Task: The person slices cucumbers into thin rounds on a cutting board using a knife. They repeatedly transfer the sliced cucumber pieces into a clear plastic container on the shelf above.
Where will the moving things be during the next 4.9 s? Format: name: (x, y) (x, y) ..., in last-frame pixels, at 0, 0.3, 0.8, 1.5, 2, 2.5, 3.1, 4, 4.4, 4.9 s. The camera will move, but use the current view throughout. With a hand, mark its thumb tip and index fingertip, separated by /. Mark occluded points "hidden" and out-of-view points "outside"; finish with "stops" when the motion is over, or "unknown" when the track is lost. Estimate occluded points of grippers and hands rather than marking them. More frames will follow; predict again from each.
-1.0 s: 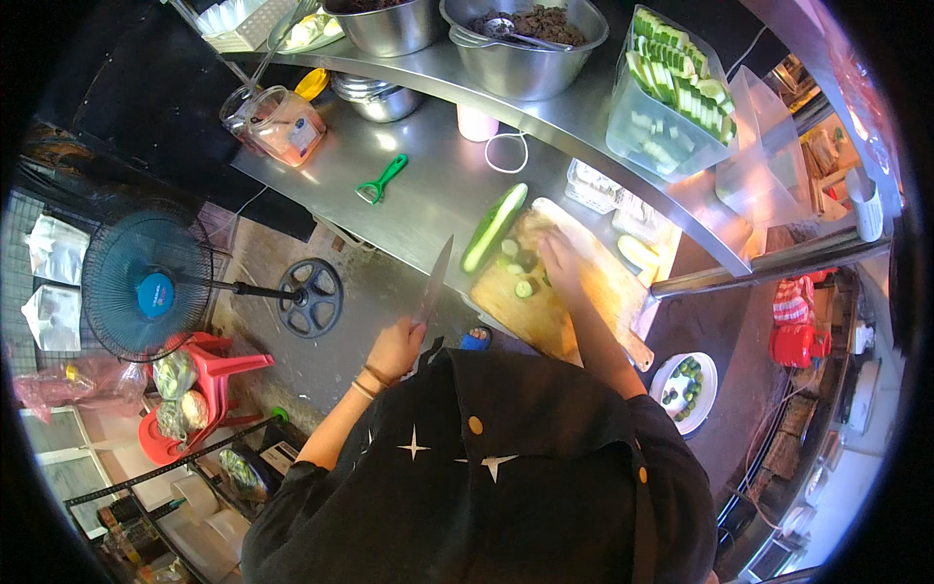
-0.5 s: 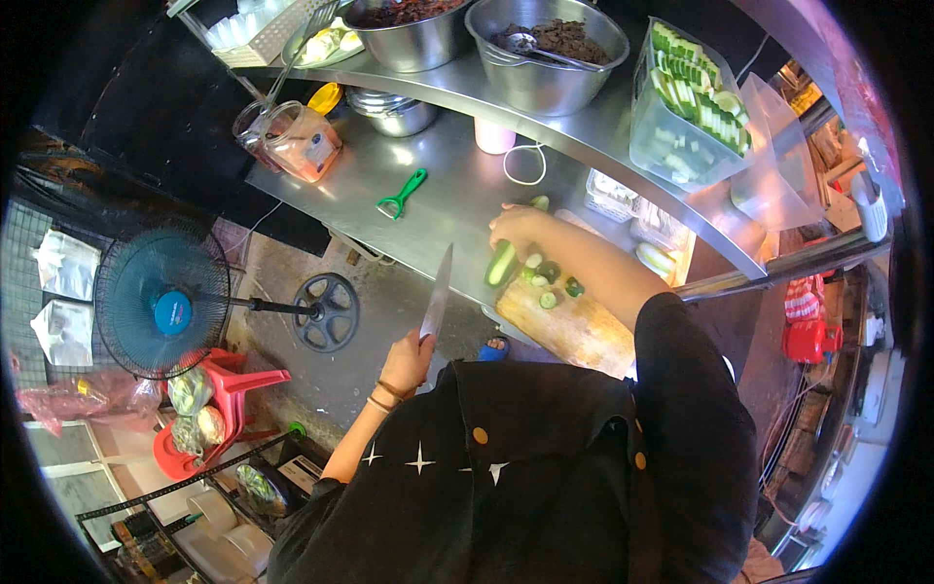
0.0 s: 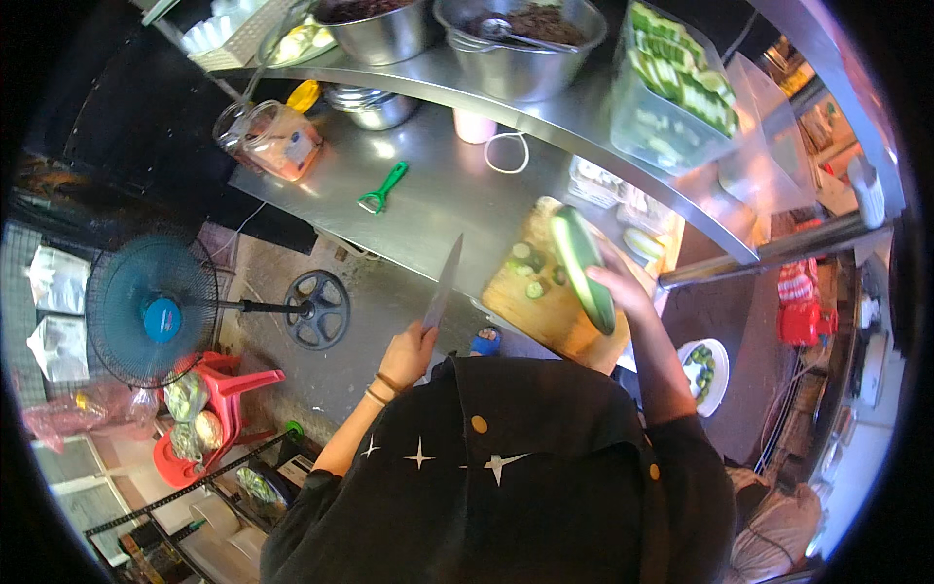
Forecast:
kitchen knife: (441, 289) (524, 292) (563, 291) (572, 275) (557, 295) (564, 290) (565, 291) (560, 305) stops
striped green cucumber: (582, 269) (634, 337) (604, 315) stops
left hand: (435, 332)/(424, 337) (499, 331)/(487, 330) (538, 325)/(524, 321) (552, 314)/(536, 310) (532, 330)/(516, 328) (540, 327)/(524, 324) (544, 330)/(526, 326) (535, 342)/(520, 337) stops
right hand: (583, 272)/(572, 244) (628, 331)/(644, 313) (597, 331)/(613, 301) (595, 329)/(610, 301) stops

